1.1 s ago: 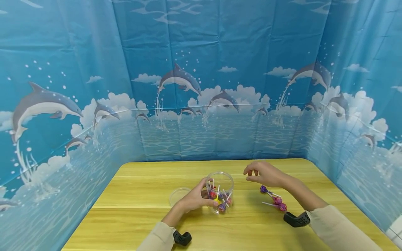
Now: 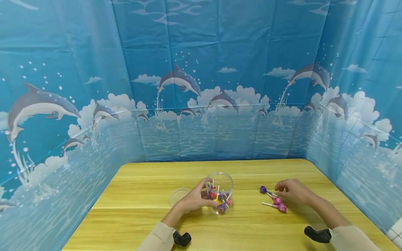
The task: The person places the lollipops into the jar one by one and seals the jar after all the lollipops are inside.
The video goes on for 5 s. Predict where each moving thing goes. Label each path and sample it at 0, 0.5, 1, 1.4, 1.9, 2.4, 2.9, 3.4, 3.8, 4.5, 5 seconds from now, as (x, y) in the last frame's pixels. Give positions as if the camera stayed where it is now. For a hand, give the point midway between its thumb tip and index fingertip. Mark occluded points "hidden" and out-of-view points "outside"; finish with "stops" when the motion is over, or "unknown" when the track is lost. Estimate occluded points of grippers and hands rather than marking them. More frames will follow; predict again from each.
purple lollipop: (266, 190) (266, 190) (267, 189) (269, 183) (263, 178) (252, 171) (241, 168) (226, 170) (222, 183) (221, 194) (222, 195)
right hand: (282, 193) (283, 193) (284, 190) (287, 185) (280, 180) (269, 172) (258, 168) (242, 168) (234, 176) (226, 185) (228, 181)

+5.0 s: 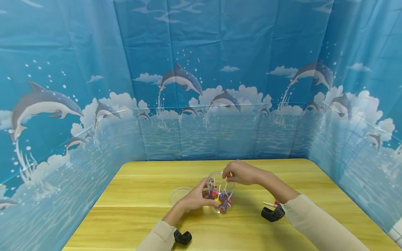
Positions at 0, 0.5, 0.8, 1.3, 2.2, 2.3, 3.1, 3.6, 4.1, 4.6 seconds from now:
pink lollipop: (277, 203) (277, 203) (277, 203) (277, 203) (277, 198) (277, 199) (282, 195) (267, 184) (261, 176) (247, 170)
right hand: (230, 180) (238, 176) (244, 177) (257, 182) (274, 191) (274, 191) (275, 186) (274, 175) (269, 167) (256, 161)

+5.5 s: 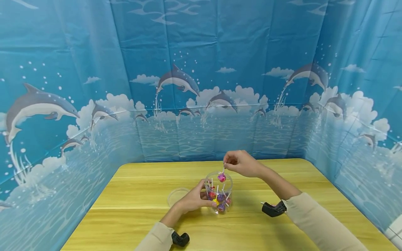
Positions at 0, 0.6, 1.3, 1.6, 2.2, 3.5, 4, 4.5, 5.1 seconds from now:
pink lollipop: (222, 176) (213, 191) (210, 194) stops
pink lollipop: (263, 203) (263, 203) (263, 203) (263, 203) (263, 203) (263, 203) (274, 202) (275, 199) (260, 188)
right hand: (230, 166) (219, 182) (215, 183) (220, 180) (232, 178) (261, 195) (267, 204) (268, 195) (266, 182)

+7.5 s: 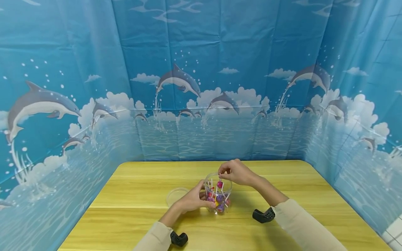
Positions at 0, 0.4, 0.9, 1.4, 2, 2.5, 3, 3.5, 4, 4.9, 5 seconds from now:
left hand: (220, 191) (219, 191) (220, 191) (219, 190) (219, 191) (220, 191) (202, 185) (184, 188) (185, 198) (183, 195) (182, 194)
right hand: (224, 177) (225, 178) (224, 176) (229, 172) (225, 184) stops

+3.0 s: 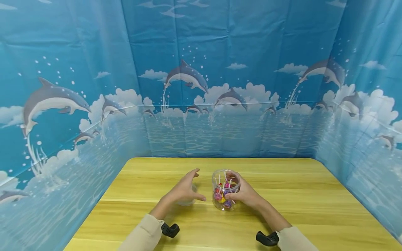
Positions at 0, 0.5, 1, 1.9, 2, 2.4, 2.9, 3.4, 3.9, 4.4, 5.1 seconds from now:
clear round jar lid: (186, 199) (186, 199) (187, 195) (184, 193) (184, 192) (184, 188) (186, 184) (192, 182) (199, 180) (200, 176) (217, 172)
left hand: (209, 182) (191, 185) (192, 194) (189, 192) (189, 191) (188, 187) (192, 183) (197, 181) (204, 178) (208, 172) (228, 168)

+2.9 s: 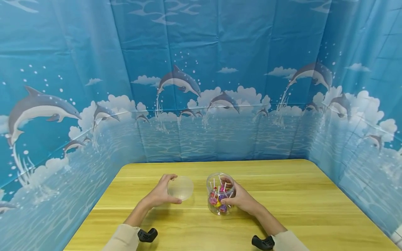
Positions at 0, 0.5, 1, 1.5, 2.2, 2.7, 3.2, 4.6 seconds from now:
clear round jar lid: (180, 189) (186, 186) (193, 184) (193, 179) (210, 175) (216, 176) (222, 182) (223, 183)
left hand: (186, 187) (192, 185) (198, 182) (202, 175) (221, 171) (229, 174) (235, 183) (238, 185)

